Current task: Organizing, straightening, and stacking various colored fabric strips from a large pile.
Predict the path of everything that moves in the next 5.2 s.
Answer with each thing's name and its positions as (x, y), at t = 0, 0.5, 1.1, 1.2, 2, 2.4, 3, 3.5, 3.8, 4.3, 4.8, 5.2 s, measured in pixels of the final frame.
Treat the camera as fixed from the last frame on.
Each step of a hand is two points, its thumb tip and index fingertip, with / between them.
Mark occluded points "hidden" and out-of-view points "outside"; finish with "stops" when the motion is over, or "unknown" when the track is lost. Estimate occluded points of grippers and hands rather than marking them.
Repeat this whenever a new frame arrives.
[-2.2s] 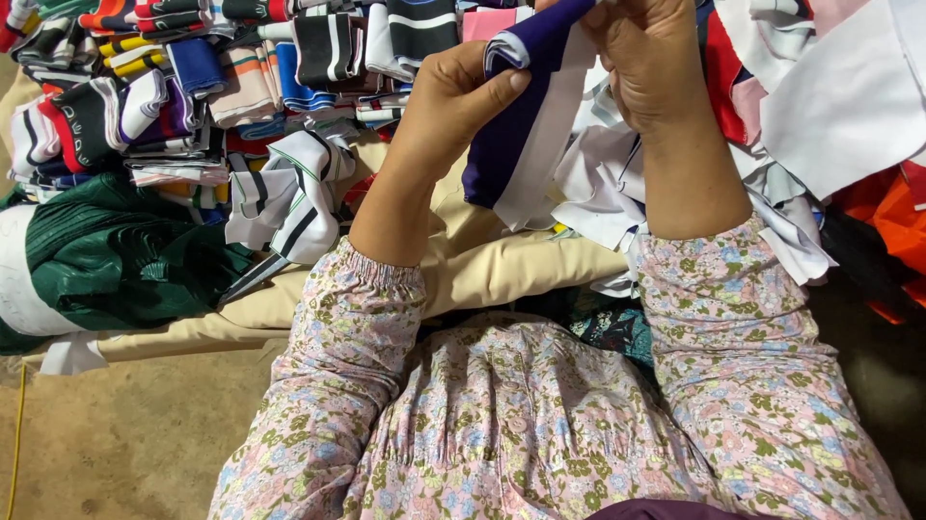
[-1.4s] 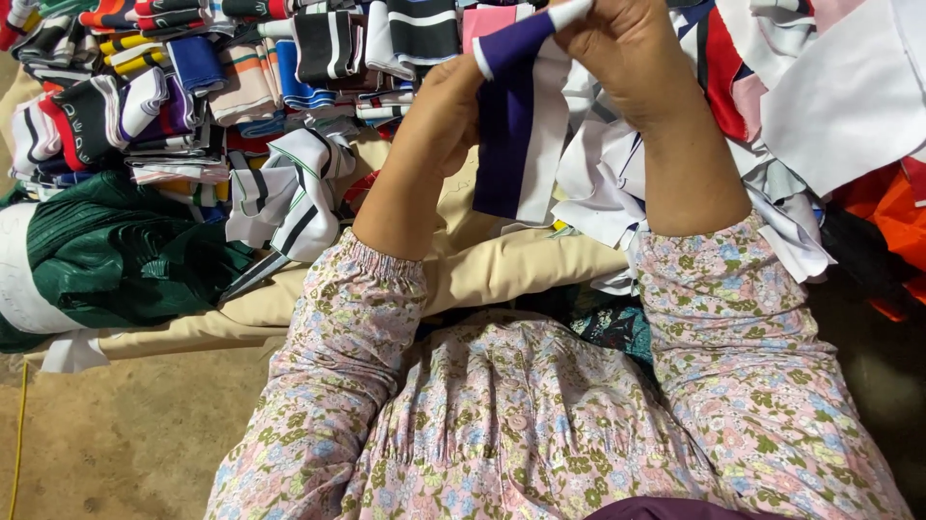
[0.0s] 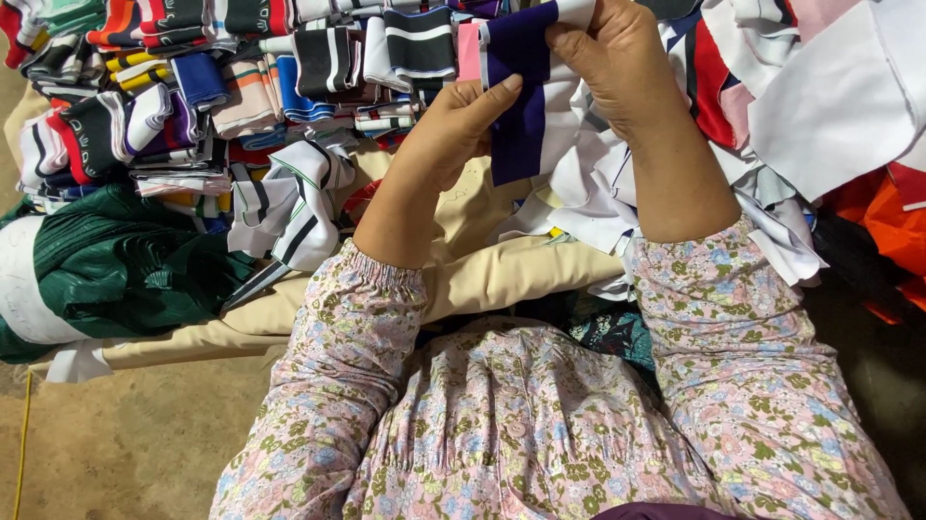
purple and white fabric strip: (532, 84) (514, 93) (510, 79) (518, 81) (510, 78) (505, 50) (527, 58) (435, 27) (451, 30) (494, 33) stops
left hand: (518, 81)/(490, 118) (476, 63)/(496, 73) (486, 60)/(501, 51) (495, 65)/(510, 55) (468, 61)/(508, 64) (476, 56)/(483, 43) (508, 75)/(515, 60) (419, 24)/(419, 14) (443, 32)/(443, 18) (486, 41)/outside (473, 41)/outside (473, 50)/outside
right hand: (543, 30)/(540, 18) (536, 69)/(522, 48) (540, 44)/(521, 14) (529, 64)/(517, 37) (544, 85)/(513, 66) (557, 20)/outside (541, 50)/(530, 42) (514, 121)/(509, 121) (517, 125)/(516, 119) (507, 57)/(507, 36) (504, 30)/(509, 24) (499, 41)/(523, 28)

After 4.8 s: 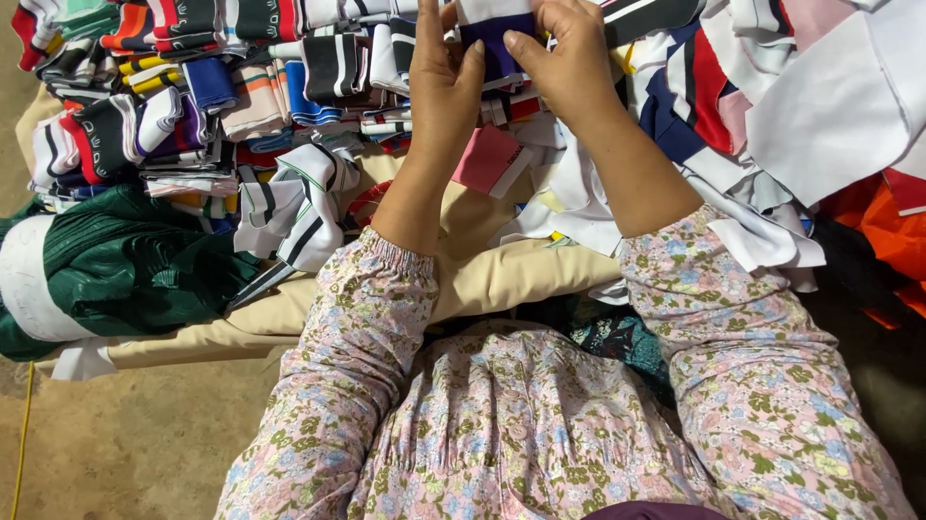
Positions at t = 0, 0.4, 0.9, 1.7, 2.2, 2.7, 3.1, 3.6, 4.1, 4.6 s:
pink fabric strip with white edge: (492, 160) (492, 160) (492, 160) (478, 159) (477, 164) (503, 70) (507, 67) (497, 80) (499, 75) (491, 67)
left hand: (479, 46)/outside (478, 55)/(491, 4) (469, 74)/(484, 19) (444, 54)/(458, 7) (443, 50)/(457, 3) (474, 43)/(505, 40) (496, 56)/(511, 71) (470, 43)/(478, 71) (483, 51)/(503, 46) (482, 46)/(485, 26)
right hand: (509, 36)/(514, 30) (503, 47)/(527, 34) (504, 109)/(505, 115) (510, 147)/(506, 149) (494, 152)/(496, 137) (520, 50)/(528, 11) (526, 38)/(532, 13) (509, 65)/(507, 55) (509, 55)/(517, 8) (509, 62)/(513, 62)

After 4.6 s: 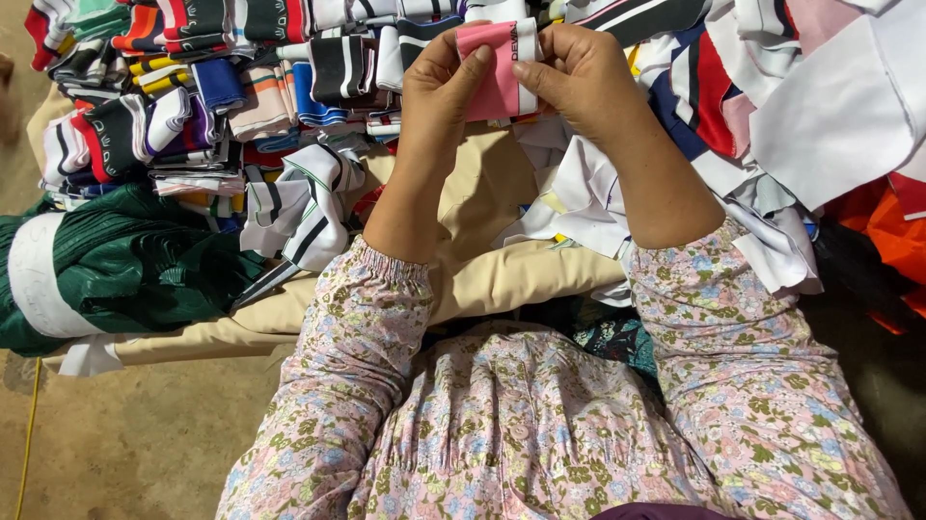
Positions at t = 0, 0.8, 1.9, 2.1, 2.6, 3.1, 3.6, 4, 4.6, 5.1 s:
pink fabric strip with white edge: (496, 69) (432, 35) (501, 34) (505, 36) stops
black fabric strip with white stripes: (644, 17) (644, 17) (644, 17) (644, 17) (644, 17) (572, 46) (574, 50) (562, 54) (535, 62) (500, 73)
pale grey fabric strip: hidden hidden hidden hidden hidden hidden hidden hidden (570, 15) (680, 16)
left hand: (487, 49)/(490, 28) (413, 20)/outside (473, 20)/outside (464, 21)/outside (508, 56)/(502, 1) (519, 69)/(506, 25) (516, 69)/(505, 14) (505, 49)/outside (505, 49)/outside (521, 85)/(543, 55)
right hand: (514, 65)/(518, 65) (542, 31)/(541, 15) (535, 52)/(494, 20) (533, 54)/(493, 27) (520, 56)/(497, 25) (597, 0)/(605, 30) (598, 22)/(610, 6) (587, 16)/(593, 5) (572, 24)/(577, 26) (515, 88)/(513, 43)

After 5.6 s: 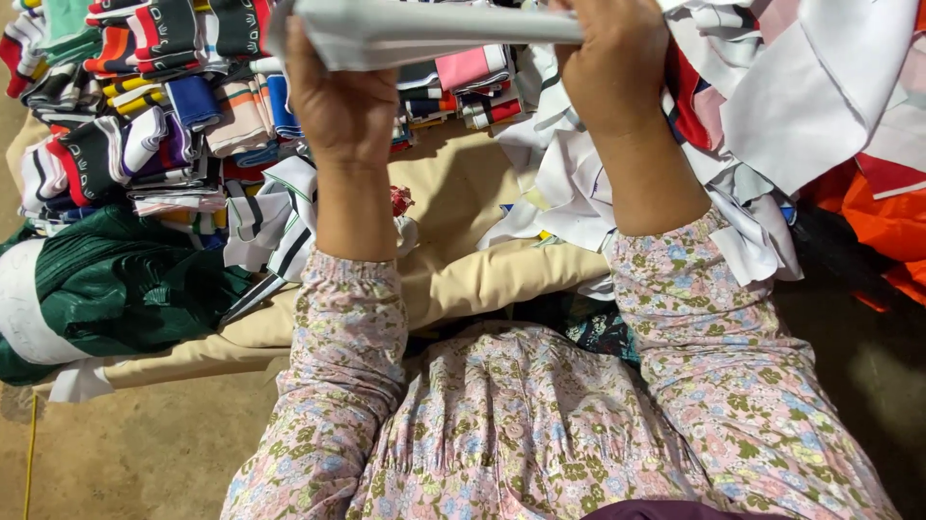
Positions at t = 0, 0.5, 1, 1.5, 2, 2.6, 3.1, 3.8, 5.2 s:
black fabric strip with white stripes: (281, 29) (463, 190) (445, 194) (439, 180) (442, 152) (469, 129) (511, 73) (544, 80) (520, 96)
pale grey fabric strip: (420, 32) (537, 83) (463, 62) (495, 98) (528, 154) (528, 154) hidden hidden hidden
left hand: (296, 28)/outside (297, 42)/(421, 40) (433, 47)/(457, 39) (452, 61)/(460, 3) (436, 66)/(443, 23) (495, 76)/(490, 20) (469, 68)/(503, 65) (515, 133)/(512, 151) (511, 93)/(464, 130)
right hand: (568, 15)/(561, 14) (555, 26)/(538, 37) (568, 37)/(539, 6) (530, 67)/(514, 18) (523, 65)/(543, 88) (468, 117)/(473, 47) (518, 47)/(515, 24) outside/(654, 19) unknown

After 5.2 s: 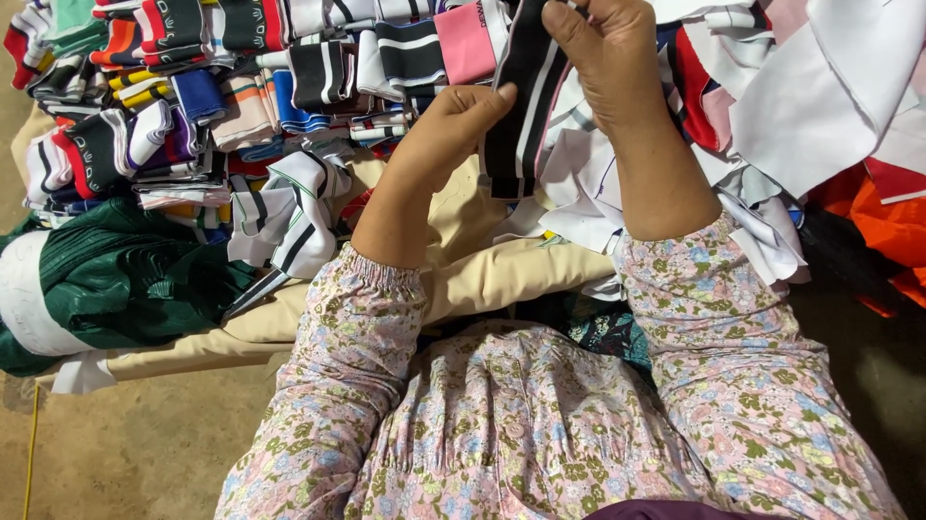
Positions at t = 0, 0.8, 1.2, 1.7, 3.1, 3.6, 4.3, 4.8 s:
black fabric strip with white stripes: (524, 94) (502, 113) (500, 95) (504, 97) (531, 88) (524, 89) (489, 89) (500, 78)
left hand: (515, 90)/(467, 128) (459, 48)/(490, 54) (464, 45)/(471, 63) (483, 51)/(496, 6) (542, 105)/(547, 121) (523, 80)/(488, 120) (449, 40)/(496, 42) (484, 57)/(506, 46)

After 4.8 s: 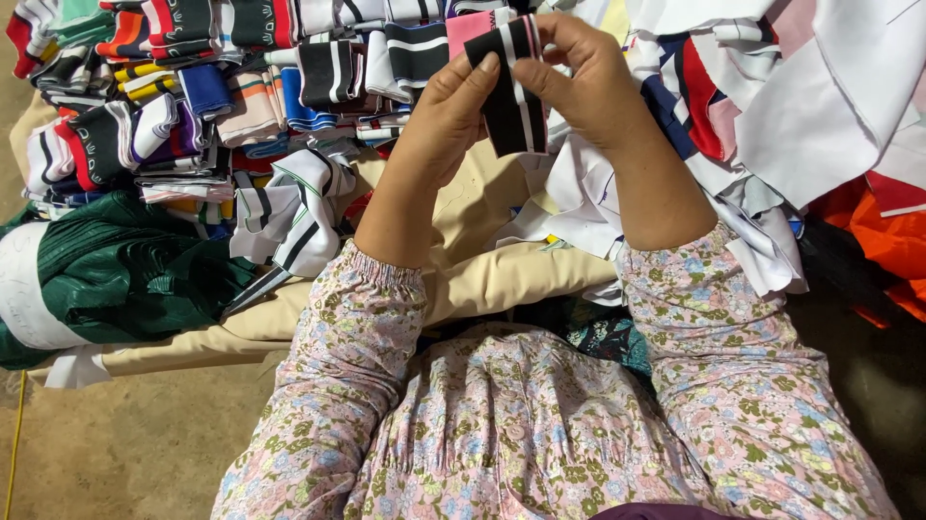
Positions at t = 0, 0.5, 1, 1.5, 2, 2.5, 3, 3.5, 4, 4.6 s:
black fabric strip with white stripes: (509, 84) (530, 72) (491, 88) (485, 58) (512, 53) (418, 28) (431, 35) (419, 44) (431, 51) (437, 58)
left hand: (495, 62)/(516, 52) (524, 87)/(529, 117) (472, 67)/(509, 76) (480, 58)/(493, 50) (505, 66)/(513, 46) (398, 26)/outside (416, 32)/outside (407, 47)/outside (413, 62)/outside (421, 57)/(422, 15)
right hand: (518, 60)/(510, 30) (535, 31)/(534, 22) (521, 85)/(496, 66) (534, 40)/(516, 9) (529, 49)/(523, 42) (535, 39)/(531, 22) (531, 43)/(526, 25) (530, 46)/(524, 30) (527, 51)/(522, 35) (520, 62)/(515, 46)

